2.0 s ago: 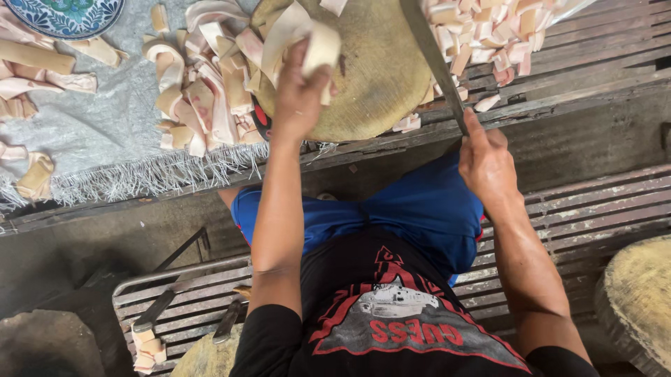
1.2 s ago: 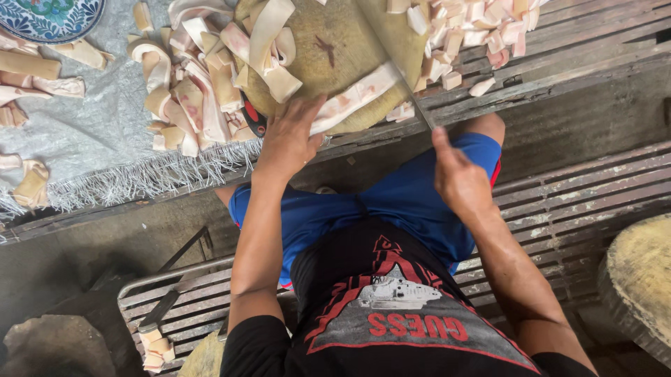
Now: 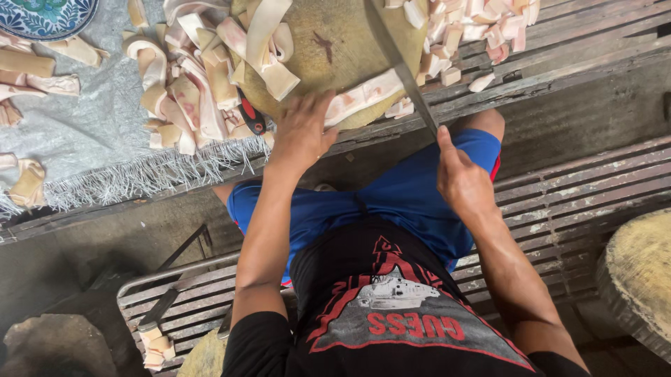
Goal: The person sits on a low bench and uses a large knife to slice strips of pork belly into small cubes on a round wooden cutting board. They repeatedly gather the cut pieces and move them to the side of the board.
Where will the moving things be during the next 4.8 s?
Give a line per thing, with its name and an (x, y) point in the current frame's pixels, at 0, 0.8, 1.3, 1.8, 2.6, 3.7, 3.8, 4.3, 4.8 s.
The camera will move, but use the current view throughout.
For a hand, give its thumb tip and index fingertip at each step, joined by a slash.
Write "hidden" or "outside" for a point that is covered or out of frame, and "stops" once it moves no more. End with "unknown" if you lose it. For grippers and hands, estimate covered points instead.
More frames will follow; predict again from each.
large long-bladed knife: (407, 79) (470, 67) (454, 67) (414, 75) (460, 78) (425, 85) (356, 116) (368, 121) (446, 47)
long pork belly strip: (362, 96) (357, 96) (359, 93) (358, 94) (358, 91) (344, 103) (342, 105) (358, 79) hidden
arched pink pork strip: (264, 27) (264, 27) (264, 27) (264, 27) (264, 27) (264, 27) (264, 27) (264, 19) (304, 21)
left hand: (334, 131)/(331, 91) (326, 128)/(329, 111) (334, 124)/(336, 108) (341, 121)/(343, 106) (350, 114)/(350, 100) (343, 121)/(331, 103) (336, 121)/(325, 102) (271, 47)/(239, 16) (293, 25)/(296, 19)
right hand: (451, 154)/(459, 126) (459, 161)/(475, 132) (453, 160)/(465, 133) (442, 166)/(450, 135) (453, 168)/(470, 140) (432, 180)/(439, 155) (415, 182)/(412, 153) (430, 178)/(424, 147) (461, 108)/(470, 71)

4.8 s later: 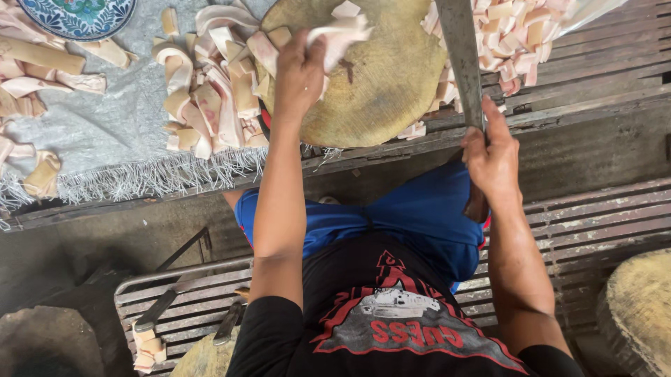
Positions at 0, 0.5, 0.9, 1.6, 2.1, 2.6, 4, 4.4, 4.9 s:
large long-bladed knife: (465, 73) (429, 91) (415, 101) (444, 92) (423, 94) (404, 99) (388, 142) (427, 90) (455, 97)
arched pink pork strip: (333, 40) (377, 96) (383, 102) (381, 104) (378, 104) (376, 103) (390, 93) hidden hidden
flat white pork strip: hidden hidden (289, 51) (292, 72) (292, 72) (292, 72) (287, 65) (290, 73) (384, 99)
left hand: (322, 43)/(325, 37) (373, 94)/(362, 77) (325, 67)/(288, 42) (364, 110)/(363, 99) (362, 110)/(361, 101) (359, 109)/(359, 98) (308, 100)/(292, 78) (294, 77)/(288, 61) (362, 124)/(369, 110)
right hand: (476, 131)/(487, 97) (449, 165)/(457, 136) (446, 177)/(451, 148) (459, 182)/(471, 156) (447, 182)/(456, 157) (442, 185)/(446, 157) (440, 203)/(438, 174) (458, 161)/(460, 130) (473, 178)/(484, 148)

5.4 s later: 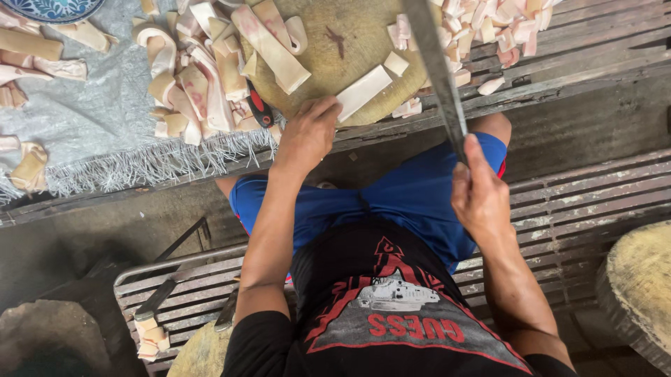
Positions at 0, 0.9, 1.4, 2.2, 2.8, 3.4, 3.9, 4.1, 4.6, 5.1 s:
large long-bladed knife: (440, 82) (427, 83) (397, 92) (431, 84) (364, 132) (448, 68) (516, 78) (406, 84) (412, 82) (421, 82)
flat white pork strip: (360, 94) (351, 94) (348, 101) (348, 101) (353, 95) hidden hidden hidden hidden hidden
wide pale pork strip: (272, 49) (272, 49) (272, 49) (272, 49) (250, 42) (364, 72) (374, 96) (371, 100) (366, 101) (361, 101)
left hand: (332, 124)/(338, 108) (331, 117)/(339, 105) (329, 112)/(334, 101) (336, 98)/(329, 85) (285, 77)/(263, 52) (336, 96)/(334, 69) (344, 109)/(337, 91) (339, 106)/(336, 92) (340, 105)/(341, 93) (347, 108)/(343, 94)
right hand: (459, 167)/(470, 139) (447, 173)/(457, 147) (431, 183)/(437, 158) (448, 176)/(458, 151) (433, 196)/(424, 167) (471, 139)/(476, 104) (481, 163)/(501, 138) (448, 169)/(450, 136) (448, 171)/(453, 139) (448, 176)/(456, 148)

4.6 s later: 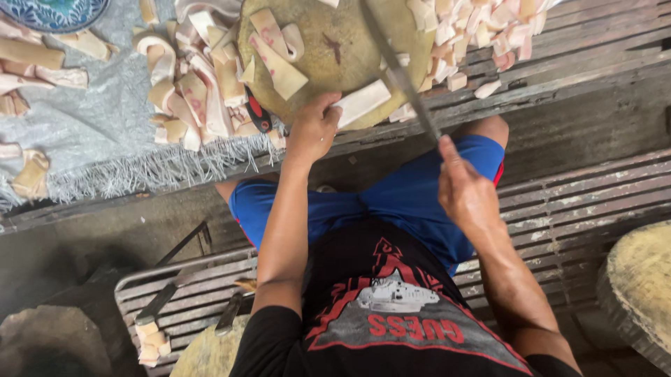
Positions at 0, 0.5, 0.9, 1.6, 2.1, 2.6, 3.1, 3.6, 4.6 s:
large long-bladed knife: (407, 84) (415, 84) (399, 87) (368, 117) (374, 121) (416, 73) (423, 86) (392, 91) (374, 110)
wide pale pork strip: (361, 104) (356, 103) (355, 105) (354, 106) (367, 89) hidden hidden hidden hidden
tan pork strip with red stamp: (278, 66) (278, 66) (278, 66) (278, 66) (271, 67) (266, 69) (353, 98) (352, 109) (349, 106)
left hand: (337, 109)/(338, 96) (344, 111)/(340, 98) (347, 109)/(340, 100) (345, 110)/(336, 101) (297, 88)/(272, 66) (281, 74)/(271, 63) (344, 127)/(362, 108) (327, 138)/(331, 113) (327, 121)/(336, 106)
right hand: (445, 171)/(449, 139) (445, 176)/(452, 147) (440, 178)/(444, 150) (421, 187)/(423, 157) (432, 183)/(428, 155) (444, 138)/(446, 107) (449, 156)/(455, 125) (433, 178)/(438, 150) (424, 183)/(420, 154)

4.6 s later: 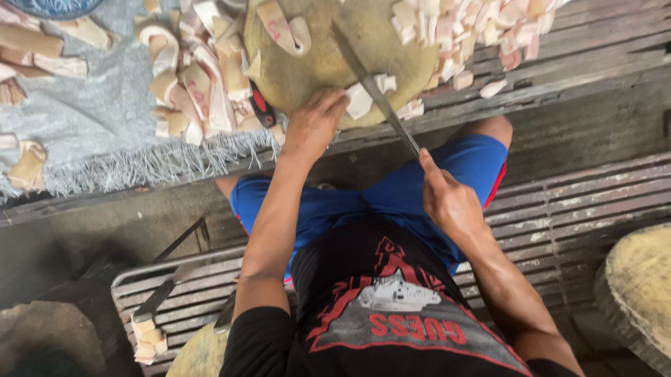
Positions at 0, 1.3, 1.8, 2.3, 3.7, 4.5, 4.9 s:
large long-bladed knife: (383, 105) (424, 64) (437, 78) (475, 82) (428, 84) (423, 85) (402, 92)
curled pork strip: (284, 29) (291, 33) (352, 82) (360, 93) (356, 97) (352, 96) (345, 101)
left hand: (334, 115)/(344, 100) (283, 22)/(266, 10) (377, 88)/(376, 60) (378, 102)/(367, 85) (343, 120)/(336, 100) (353, 111)/(341, 94) (350, 114)/(333, 94)
right hand: (430, 180)/(428, 150) (456, 138)/(459, 107) (456, 157)/(465, 126) (465, 165)/(480, 138) (444, 173)/(453, 143) (440, 177)/(448, 149) (433, 183)/(440, 156)

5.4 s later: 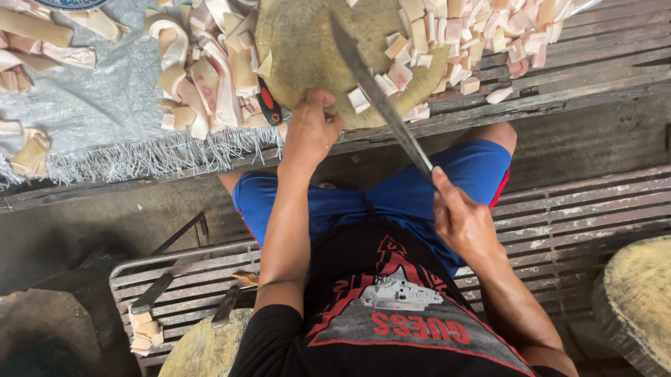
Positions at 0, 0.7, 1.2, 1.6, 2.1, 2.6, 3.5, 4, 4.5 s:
large long-bladed knife: (386, 110) (388, 34) (398, 40) (398, 40) (398, 40) (398, 40) (429, 64) (428, 38) (443, 47)
bunch of pork belly strips: (217, 65) (217, 65) (229, 64) (213, 54) (301, 30) (298, 51) stops
small knife with red and black handle: (268, 102) (268, 102) (268, 102) (268, 102) (262, 92) (254, 78) (259, 90) stops
pink pork strip with red stamp: hidden hidden hidden hidden hidden (331, 53) (366, 68) (329, 43) (391, 76)
left hand: (338, 115)/(328, 100) (266, 87)/(221, 59) (232, 105)/(162, 81) (212, 83)/(162, 53) (287, 69)/(239, 6) (258, 33)/(229, 0) (350, 77)/(347, 61) (348, 60)/(347, 54) (377, 83)/(381, 44)
right hand: (438, 195)/(438, 166) (406, 81)/(401, 50) (185, 65)/outside (154, 61)/(159, 16) (268, 33)/(257, 6) (360, 47)/(348, 30) (435, 109)/(440, 85) (449, 101)/(452, 65) (460, 106)/(466, 71)

